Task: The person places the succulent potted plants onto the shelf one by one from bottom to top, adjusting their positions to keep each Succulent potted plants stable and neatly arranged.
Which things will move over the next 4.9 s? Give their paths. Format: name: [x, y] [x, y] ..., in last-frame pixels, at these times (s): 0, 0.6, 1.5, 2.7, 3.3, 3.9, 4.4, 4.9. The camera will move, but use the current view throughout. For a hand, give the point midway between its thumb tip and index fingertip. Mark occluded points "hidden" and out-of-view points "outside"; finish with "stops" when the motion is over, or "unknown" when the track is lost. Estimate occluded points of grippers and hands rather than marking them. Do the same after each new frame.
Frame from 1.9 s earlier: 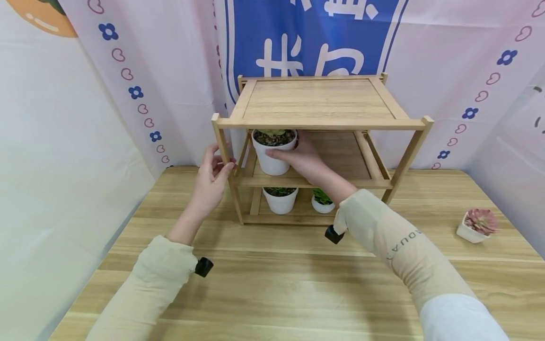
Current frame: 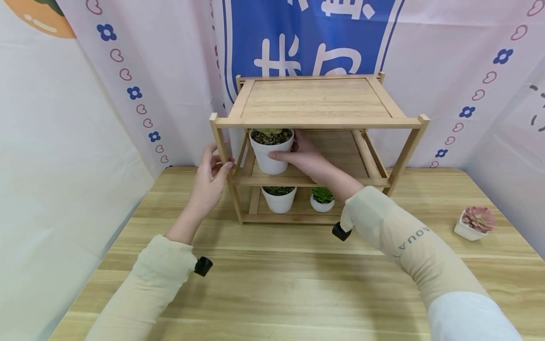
right hand: [271, 136] [275, 139] [284, 147] [298, 162] [308, 172] [319, 186] [330, 196] [344, 207]

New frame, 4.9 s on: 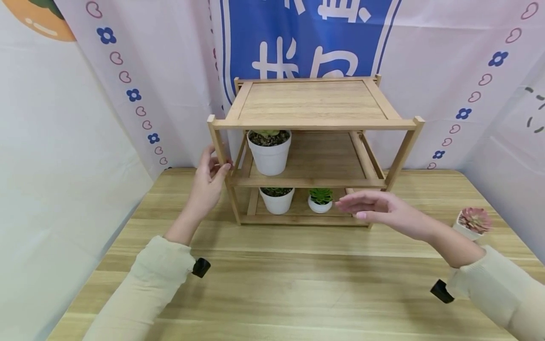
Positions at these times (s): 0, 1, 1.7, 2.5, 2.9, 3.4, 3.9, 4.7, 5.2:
right hand: [340, 207] [375, 211] [398, 207] [421, 203] [429, 202] [446, 199] [460, 198] [496, 203] [491, 212]

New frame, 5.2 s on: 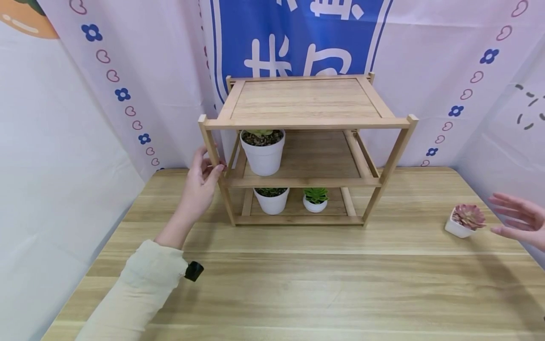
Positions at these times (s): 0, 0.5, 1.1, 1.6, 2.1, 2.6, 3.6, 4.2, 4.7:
right hand: [483, 209] [480, 215] [475, 214] [473, 220] [475, 221] [464, 218] [453, 224] [451, 222] [450, 218]

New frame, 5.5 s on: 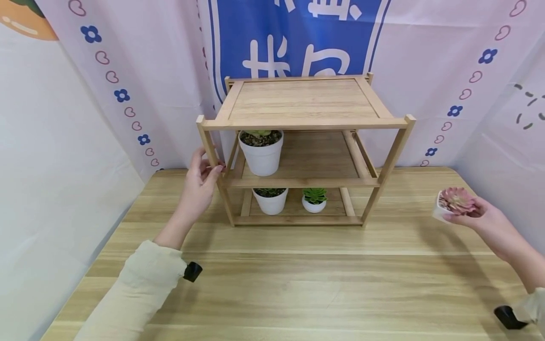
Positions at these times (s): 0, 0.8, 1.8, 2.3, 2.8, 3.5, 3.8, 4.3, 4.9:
pink succulent in square white pot: [453, 205] [438, 199] [423, 198] [414, 197] [403, 200] [389, 203] [382, 202] [372, 202] [358, 201]
right hand: [435, 206] [424, 198] [413, 199] [404, 200] [394, 203] [380, 207] [372, 203] [362, 203] [351, 202]

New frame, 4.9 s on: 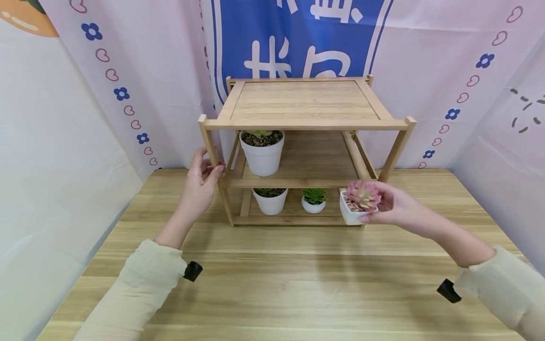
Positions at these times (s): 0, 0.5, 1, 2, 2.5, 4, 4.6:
pink succulent in square white pot: [359, 202] [346, 197] [340, 188] [326, 180] [321, 176] [318, 154] [318, 152]
right hand: [351, 202] [337, 200] [330, 191] [319, 183] [314, 179] [310, 153] [309, 152]

